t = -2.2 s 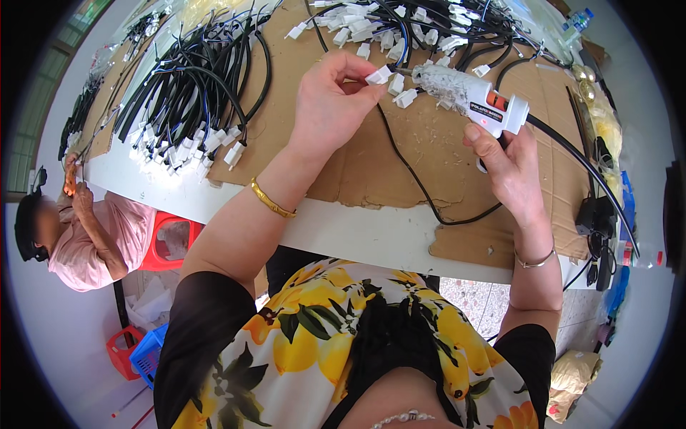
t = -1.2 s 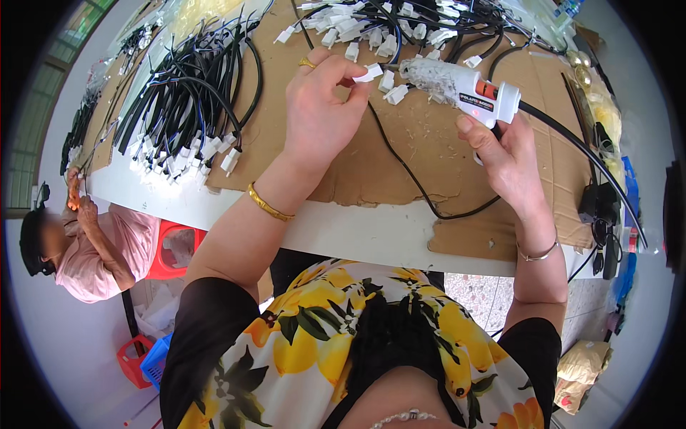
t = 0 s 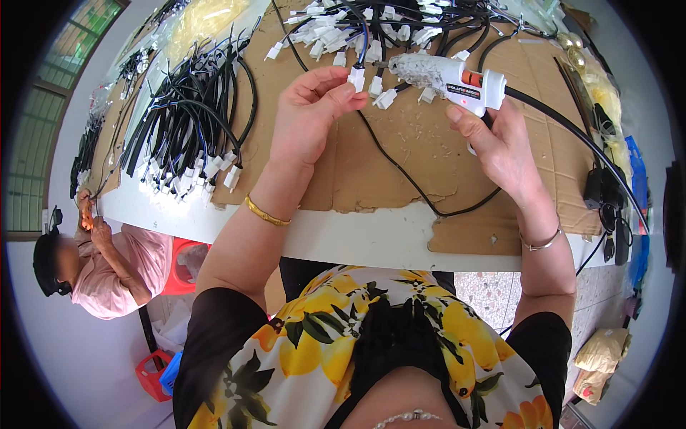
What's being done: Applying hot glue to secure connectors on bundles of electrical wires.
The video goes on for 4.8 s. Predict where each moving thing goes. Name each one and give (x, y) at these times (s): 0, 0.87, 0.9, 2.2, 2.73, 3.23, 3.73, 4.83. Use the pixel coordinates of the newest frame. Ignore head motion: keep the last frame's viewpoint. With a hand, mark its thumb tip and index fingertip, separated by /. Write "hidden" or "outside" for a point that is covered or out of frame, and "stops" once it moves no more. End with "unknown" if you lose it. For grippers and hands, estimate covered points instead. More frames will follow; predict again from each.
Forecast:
white hot glue gun: (461, 84) (455, 87) (454, 87) (492, 58) (487, 59) (490, 59) (486, 61) (481, 67)
black cable with white connector: (355, 15) (351, 16) (352, 16) hidden (124, 116) (140, 126) (135, 132) (150, 93)
left hand: (348, 87)/(348, 75) (343, 86)/(360, 80) (343, 86)/(360, 80) (135, 8)/(126, 11) (117, 146)/(111, 149) (132, 167)/(129, 168) (135, 172)/(126, 171) (139, 116)/(135, 110)
right hand: (451, 111)/(454, 98) (447, 115)/(450, 103) (447, 115)/(450, 103) (486, 74)/(462, 68) (485, 77)/(463, 68) (489, 77)/(465, 66) (486, 82)/(467, 71) (484, 87)/(468, 78)

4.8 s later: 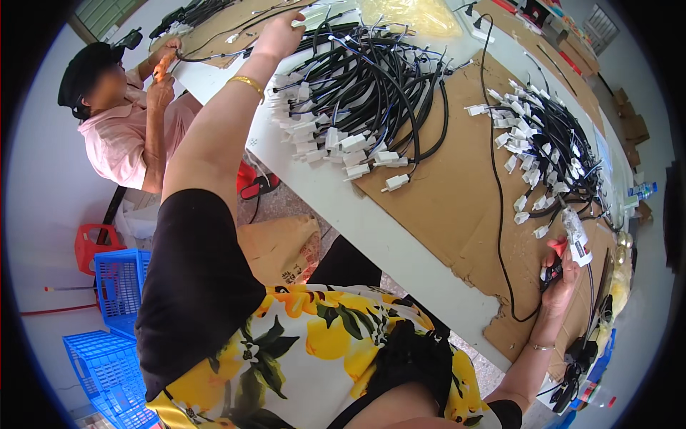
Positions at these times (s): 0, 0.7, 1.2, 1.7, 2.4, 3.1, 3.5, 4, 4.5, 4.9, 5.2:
white hot glue gun: (576, 238) (573, 241) (572, 242) (562, 239) (563, 231) (557, 227) (543, 228) (525, 229) (530, 219) (543, 224) (550, 227)
bunch of black glue sticks: (317, 39) (289, 45) (281, 44) (292, 31) outside hidden (627, 240) (588, 284) (597, 280) stops
left hand: (303, 28)/(302, 19) (339, 39)/(342, 25) (332, 31)/(336, 17) (268, 32)/(281, 25) outside unknown
right hand: (569, 252)/(563, 236) (567, 255)/(561, 240) (563, 254)/(558, 239) (555, 248)/(548, 238) (555, 240)/(546, 232) (548, 237)/(545, 228) unknown

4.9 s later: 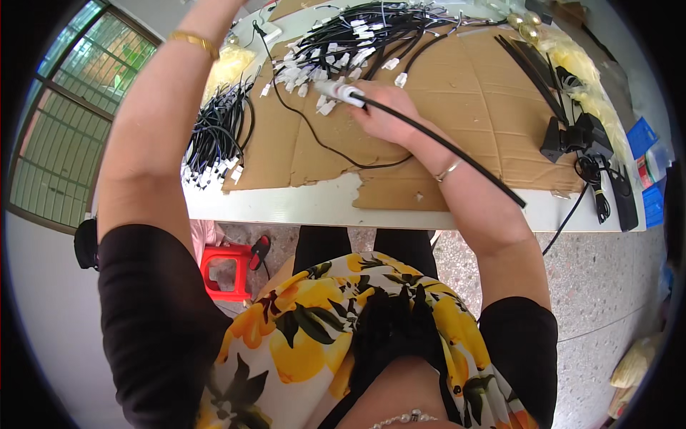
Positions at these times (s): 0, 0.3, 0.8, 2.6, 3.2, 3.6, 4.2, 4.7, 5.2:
white hot glue gun: (343, 93) (362, 87) (381, 82) (368, 42) (351, 73) (350, 79) (350, 82) (353, 83) (347, 80)
black cable with white connector: hidden hidden hidden (297, 66) (296, 53) (295, 50) (298, 52) stops
left hand: outside (281, 66)/(293, 56) (295, 65)/(297, 64) (308, 97)/(309, 78) (308, 100)/(308, 87) (305, 101)/(302, 87) (306, 102)/(302, 92) stops
right hand: (356, 106)/(357, 96) (364, 104)/(369, 91) (379, 100)/(384, 88) (363, 61)/(366, 67) (347, 94)/(346, 89) (345, 98)/(345, 95) (345, 101)/(346, 94) (349, 104)/(351, 97) (341, 100)/(348, 95)

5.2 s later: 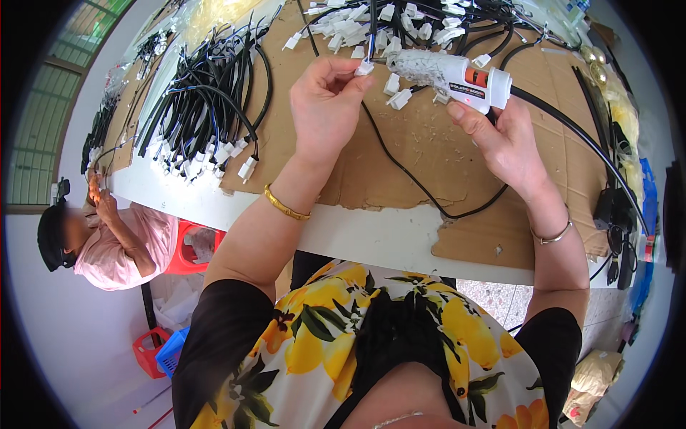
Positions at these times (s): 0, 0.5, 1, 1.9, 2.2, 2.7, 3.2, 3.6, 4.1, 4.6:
black cable with white connector: (373, 6) (362, 10) (363, 15) (374, 30) (376, 33) (372, 31) (371, 36) stops
right hand: (451, 109)/(452, 98) (453, 111)/(452, 96) (453, 109)/(452, 95) (455, 105)/(457, 95) (456, 102)/(459, 100) (460, 97)/(463, 99) (457, 101)/(458, 89) (454, 100)/(456, 90) stops

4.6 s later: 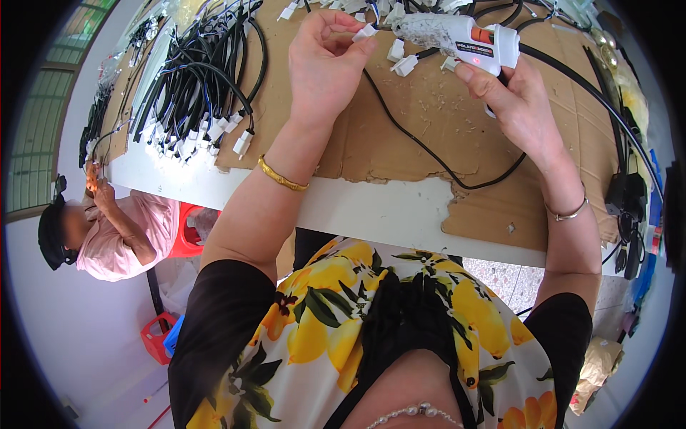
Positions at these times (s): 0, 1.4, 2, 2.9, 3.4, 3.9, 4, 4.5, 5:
black cable with white connector: (371, 4) outside outside outside outside outside outside outside outside
left hand: (370, 41)/(353, 23) (372, 44)/(360, 29) (377, 45)/(364, 29) (376, 42)/(364, 27) (373, 44)/(358, 27) (376, 48)/(362, 34) (375, 49)/(361, 35) (371, 49)/(357, 28) (369, 47)/(353, 27)
right hand: (463, 68)/(464, 66) (457, 77)/(452, 67) (458, 71)/(463, 73) (459, 73)/(470, 80) (455, 69)/(465, 73) (455, 72)/(462, 75) (453, 74)/(461, 75) (454, 69)/(459, 65) (453, 71)/(454, 59)

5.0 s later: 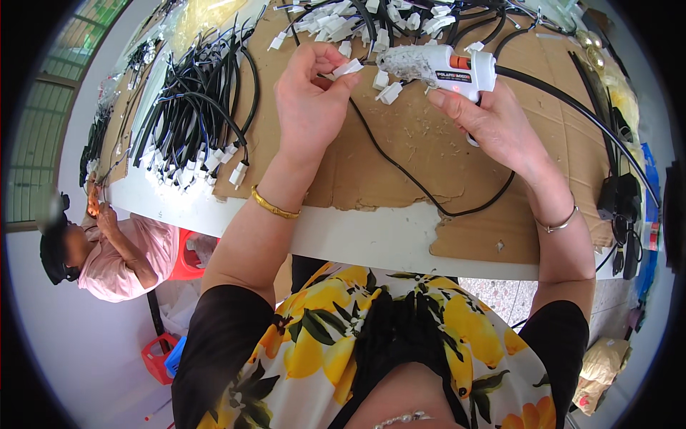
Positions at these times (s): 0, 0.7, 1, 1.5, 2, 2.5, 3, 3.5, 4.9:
black cable with white connector: (354, 4) (328, 3) (324, 5) (327, 6) (330, 6) (329, 6) (338, 8) (337, 10) (358, 25)
left hand: (354, 76)/(338, 57) (354, 79)/(340, 55) (349, 76)/(341, 57) (353, 79)/(344, 57) (352, 76)/(343, 61) (351, 76)/(340, 60) (352, 69)/(346, 55) (351, 67)/(355, 61) (351, 74)/(348, 58)
right hand: (434, 97)/(436, 83) (433, 97)/(436, 90) (432, 99)/(435, 91) (431, 98)/(437, 95) (432, 98)/(433, 86) (434, 100)/(433, 89) (437, 90)/(437, 88) (438, 88)/(437, 93) (436, 88)/(444, 102)

